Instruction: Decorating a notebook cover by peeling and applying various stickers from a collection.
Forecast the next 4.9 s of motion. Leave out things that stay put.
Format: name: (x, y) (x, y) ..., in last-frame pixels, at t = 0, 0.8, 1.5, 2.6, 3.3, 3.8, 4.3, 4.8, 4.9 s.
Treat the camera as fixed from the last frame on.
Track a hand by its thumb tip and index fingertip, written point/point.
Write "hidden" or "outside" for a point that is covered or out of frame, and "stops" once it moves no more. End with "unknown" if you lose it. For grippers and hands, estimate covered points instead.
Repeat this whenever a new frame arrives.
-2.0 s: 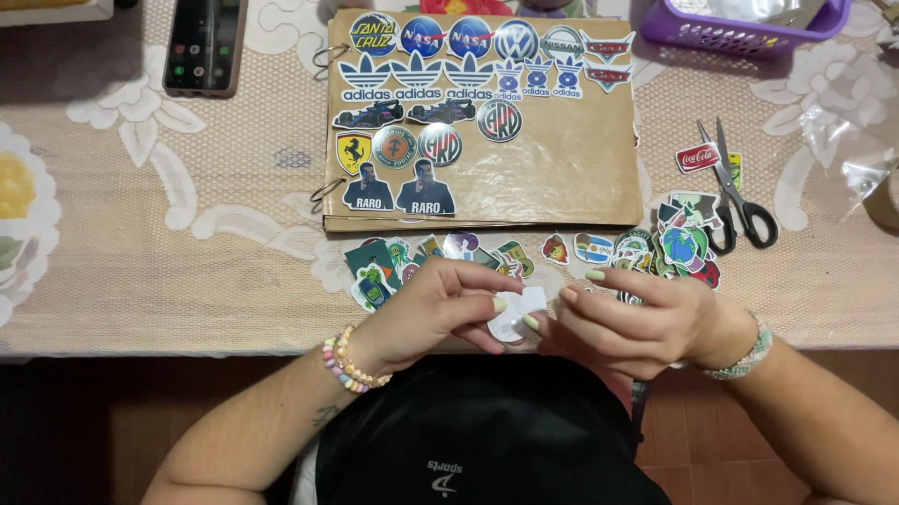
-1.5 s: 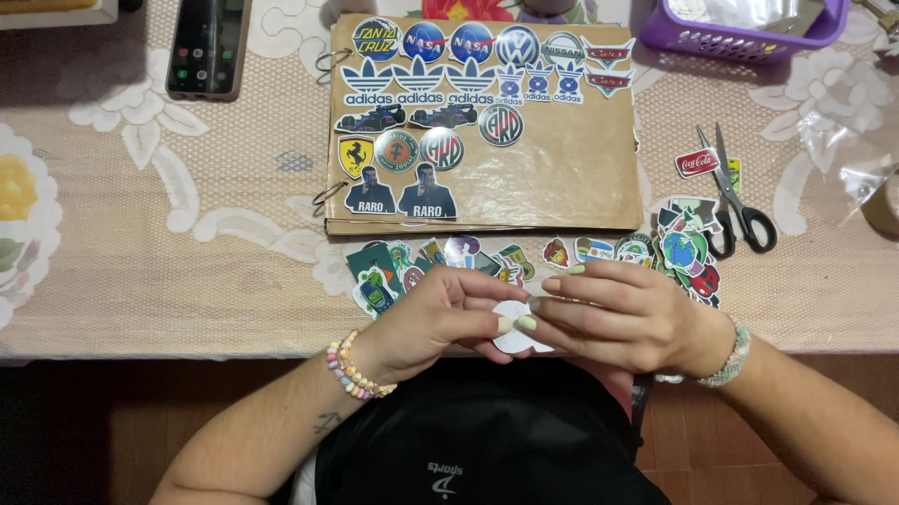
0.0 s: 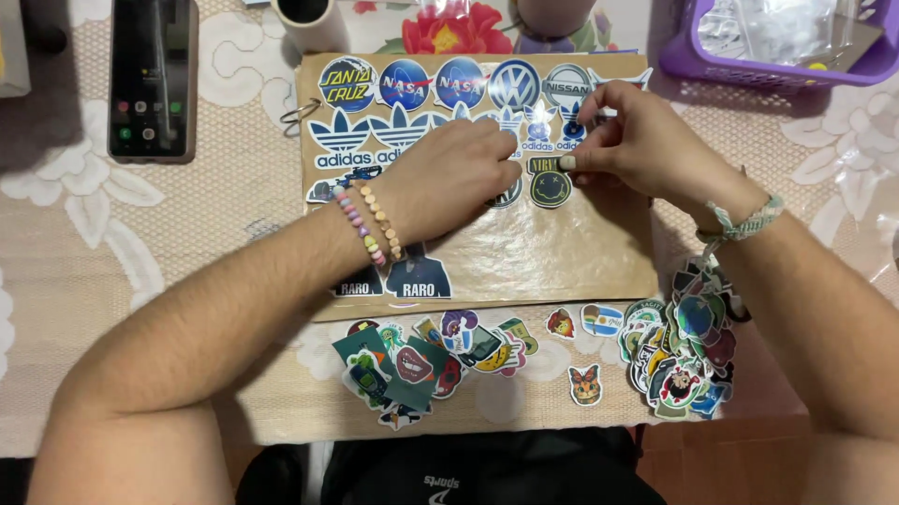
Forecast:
round Sagittarius sticker: hidden hidden hidden (717, 330) (658, 290) (685, 255) (482, 264) (482, 264) hidden
black-handled scissors: (749, 235) (749, 235) (749, 235) (749, 235) (749, 235) (749, 235) (749, 235) (782, 267) (791, 268)
left hand: (498, 182)/(492, 185) (506, 180)/(515, 172) (517, 178)/(509, 179) (381, 310)/(383, 284) (372, 349)/(374, 323) (314, 373)/(316, 352) (324, 370)/(324, 350) (532, 366)/(545, 343) (546, 360)/(582, 337)
right hand: (565, 163)/(583, 128) (557, 165)/(568, 129) (554, 191)/(548, 195) (718, 325)/(714, 308) (690, 293)/(687, 284) (713, 271)/(723, 264) (580, 254)/(593, 221) (794, 322)/(807, 285) (772, 313)/(802, 262)

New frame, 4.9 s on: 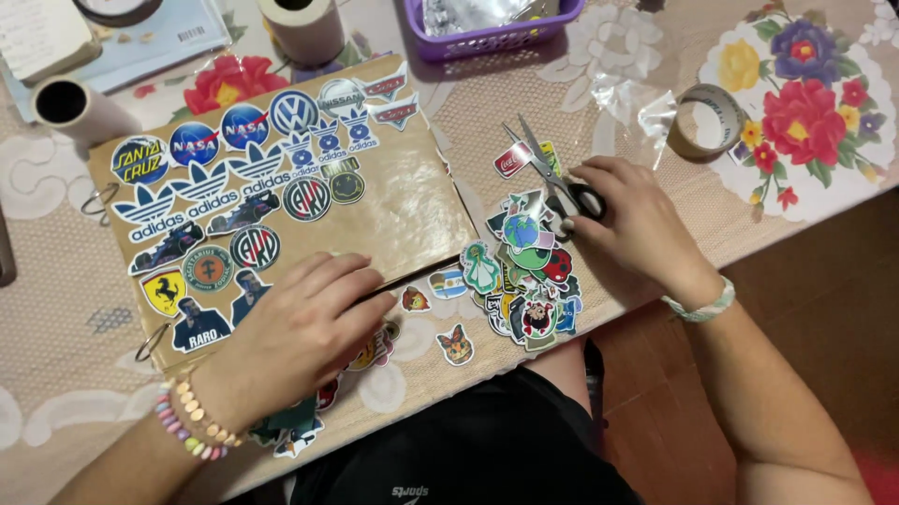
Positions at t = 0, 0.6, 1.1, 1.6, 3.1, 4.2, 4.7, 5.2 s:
black-handled scissors: (553, 181) (649, 200) stops
red Coca-Cola sticker: (513, 160) (525, 165) (519, 140) (510, 116) hidden hidden hidden hidden
small yellow-green sticker: (549, 157) (549, 157) (536, 158) (530, 116) (529, 135) stops
planet Earth sticker: (520, 231) (520, 231) (520, 231) (520, 231) (527, 177) (301, 264) (277, 280) (255, 295)
mauve strip sticker with yellow logo: (544, 240) (544, 240) (544, 240) (544, 240) hidden (541, 131) (542, 132) hidden
small white patterned sticker: (528, 205) (528, 205) (528, 205) (528, 205) (528, 205) (528, 205) (536, 190) (536, 123)
left hand: (366, 331)/(389, 299) (522, 176)/(515, 138) (518, 150)/(521, 139) (514, 116)/(513, 103) (523, 182)/(531, 164) (302, 264)/(306, 247) (278, 287)/(281, 268) (254, 310)/(259, 287)
right hand: (566, 223)/(570, 174) (664, 240)/(678, 210) (542, 172)/(550, 159) (535, 123)/(538, 112) (538, 216)/(546, 186) (551, 142)/(570, 145) (532, 194)/(547, 195) (542, 133)/(557, 116)

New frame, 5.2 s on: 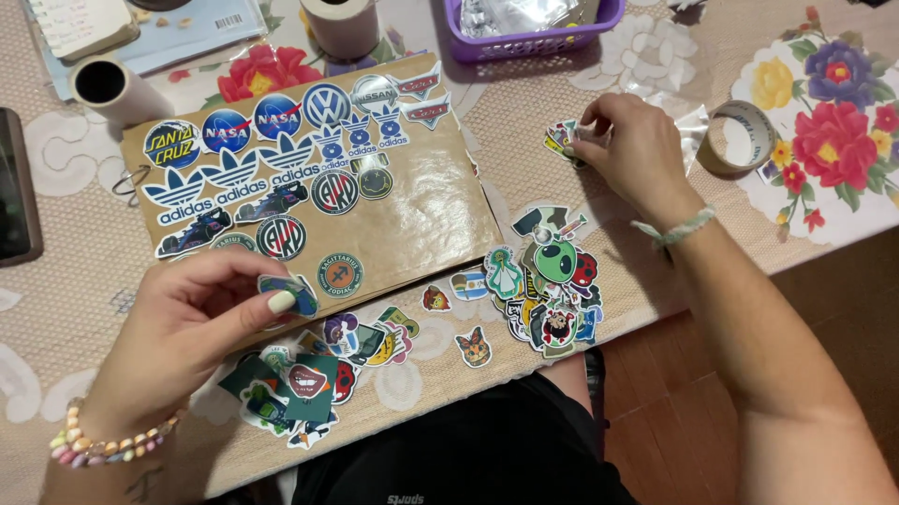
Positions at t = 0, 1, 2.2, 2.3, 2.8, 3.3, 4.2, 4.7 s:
planet Earth sticker: (288, 293) (294, 313) (348, 292) (363, 267) (371, 246) stops
medal sticker: (530, 224) (530, 224) (405, 228) (403, 232) (416, 227) stops
pale alien sticker: (552, 220) (552, 220) hidden hidden (548, 234) (512, 171) (500, 196) (500, 196)
green alien head sticker: (555, 260) (555, 260) (555, 260) (555, 260) (555, 260) (555, 260) (521, 185) (510, 172)
left hand: (285, 308)/(291, 285) (284, 320)/(298, 308) (345, 297)/(352, 278) (357, 268)/(364, 248) (340, 249)/(337, 208) (213, 308)/(192, 266) (223, 330)/(204, 283) (287, 316)/(279, 270)
right hand: (573, 146)/(589, 129) (558, 214)/(559, 177) (421, 220)/(413, 198) (416, 222)/(417, 196) (562, 250)/(567, 218) (529, 174)/(533, 162) (532, 181)/(532, 167) (572, 293)/(581, 259)

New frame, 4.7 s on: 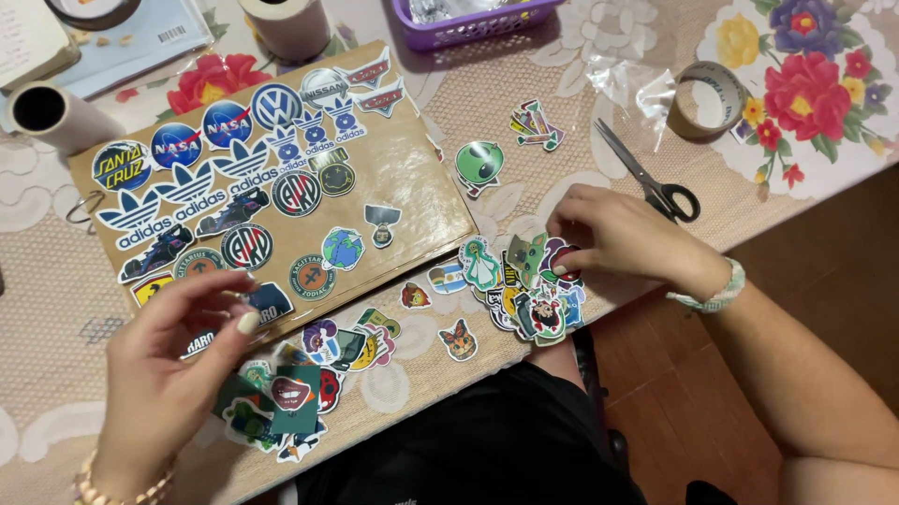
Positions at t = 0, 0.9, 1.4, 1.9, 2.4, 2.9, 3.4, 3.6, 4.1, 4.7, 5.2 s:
red ladybug sticker: (566, 261) (533, 170) (474, 166) hidden hidden hidden hidden hidden hidden hidden hidden
dark purple character sticker: (555, 254) (458, 239) (458, 256) (480, 169) (473, 176) stops
mauve strip sticker with yellow logo: hidden (431, 241) (426, 247) (432, 224) (518, 149) (547, 136) stops
Baby Yoda sticker: (527, 255) (527, 255) (527, 255) (527, 255) (527, 255) (529, 251) (514, 181) (470, 146) (475, 153) stops
Nirvana smiley sticker: hidden hidden hidden hidden hidden (508, 271) (508, 271) (508, 271) (514, 268) (441, 211) (395, 186)
left hand: (256, 325)/(242, 279) (444, 257)/(452, 232) (435, 271)/(436, 245) (406, 232)/(422, 212) (482, 188)/(476, 137) (286, 241)/(287, 210) (255, 254)/(253, 226) (295, 262)/(299, 242) (437, 278)/(448, 274) (285, 335)/(295, 331) (298, 357)/(309, 351)
right hand: (555, 273)/(560, 238) (538, 166)/(535, 143) (475, 241)/(473, 208) (491, 168)/(503, 142) (530, 156)/(533, 129) (528, 271)/(530, 230) (516, 186)/(513, 161) (463, 152)/(482, 107) (511, 286)/(509, 248) (447, 198)/(441, 184) (498, 174)/(500, 149)

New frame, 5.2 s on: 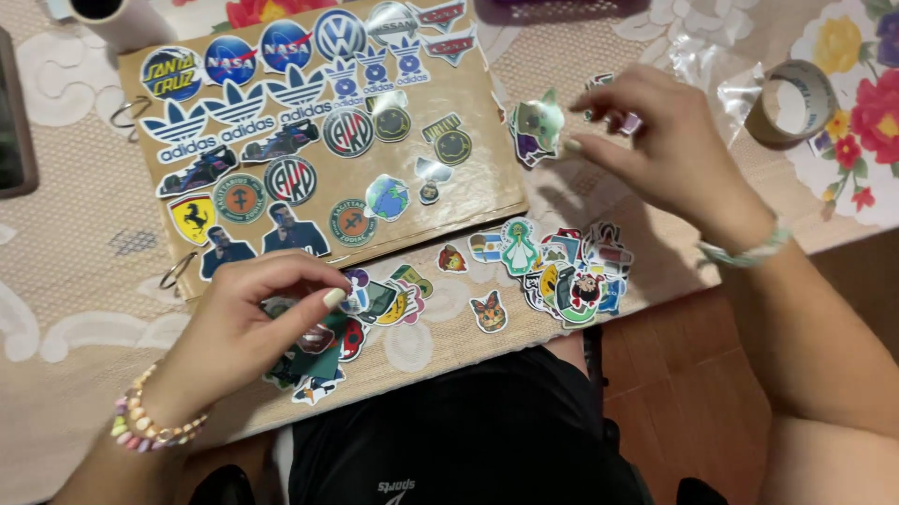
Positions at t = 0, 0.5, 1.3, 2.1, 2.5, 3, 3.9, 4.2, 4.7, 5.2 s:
Pucca cartoon girl sticker: (586, 289) (586, 289) (595, 243) (560, 182) (600, 166) (539, 314) (492, 210) (519, 304) (664, 220) (644, 266)
dark-haired man portrait sticker: hidden hidden hidden (520, 216) (513, 215) (484, 295) (437, 161) stops
blue LOVE sticker: hidden hidden hidden hidden hidden hidden (407, 273) (459, 282) (630, 177) (647, 175)
green book sticker: hidden hidden hidden hidden hidden (442, 275) (363, 267) (415, 273) (427, 241) (492, 251)
left hand: (337, 296)/(348, 292) (540, 397)/(590, 318) (554, 394)/(589, 307) (535, 227)/(546, 194) (514, 221)/(536, 194) (484, 287)/(482, 263) (388, 278)/(385, 245) (442, 281)/(448, 250) (424, 268)/(450, 222) (485, 266)/(482, 258)
right hand: (570, 139)/(577, 112) (608, 282)/(621, 223) (595, 238)/(589, 226) (570, 175)/(566, 165) (603, 163)/(599, 137) (511, 309)/(505, 292) (460, 193)/(452, 169) (489, 292)/(479, 283) (650, 192)/(648, 192) (632, 237)/(630, 230)

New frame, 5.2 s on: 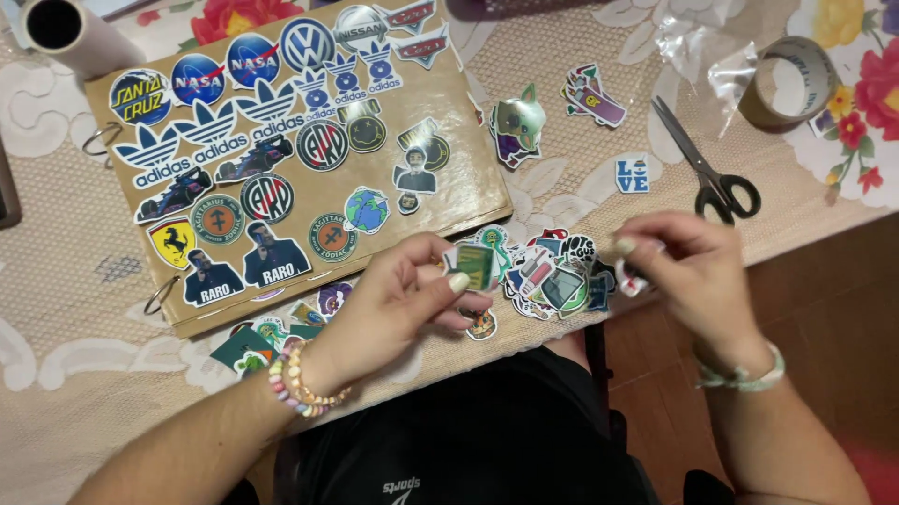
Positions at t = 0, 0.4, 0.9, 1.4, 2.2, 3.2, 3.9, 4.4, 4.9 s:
Pucca cartoon girl sticker: (634, 271) (578, 312) (598, 263) (619, 107) (637, 148) (520, 142) stops
green book sticker: (472, 265) (528, 284) (549, 237) (581, 99) stops
round black-and-white lettering sticker: (577, 251) (577, 251) (577, 251) (577, 251) (577, 251) (583, 251) (583, 246) (480, 185) (468, 186)
left hand: (464, 282)/(463, 273) (514, 302)/(513, 288) (506, 291)/(511, 271) (362, 289)/(376, 285) (349, 295)/(363, 291) (348, 296)/(360, 290) (333, 301)/(348, 297) (315, 315)/(329, 308) (345, 323)/(353, 312)
right hand: (620, 241)/(618, 234) (555, 285)/(556, 268) (569, 238)/(563, 225) (603, 77)/(605, 78) (654, 143)/(659, 125) (591, 256)/(595, 241) (599, 238)/(598, 236) (485, 172)/(484, 154) (613, 254)/(614, 229)

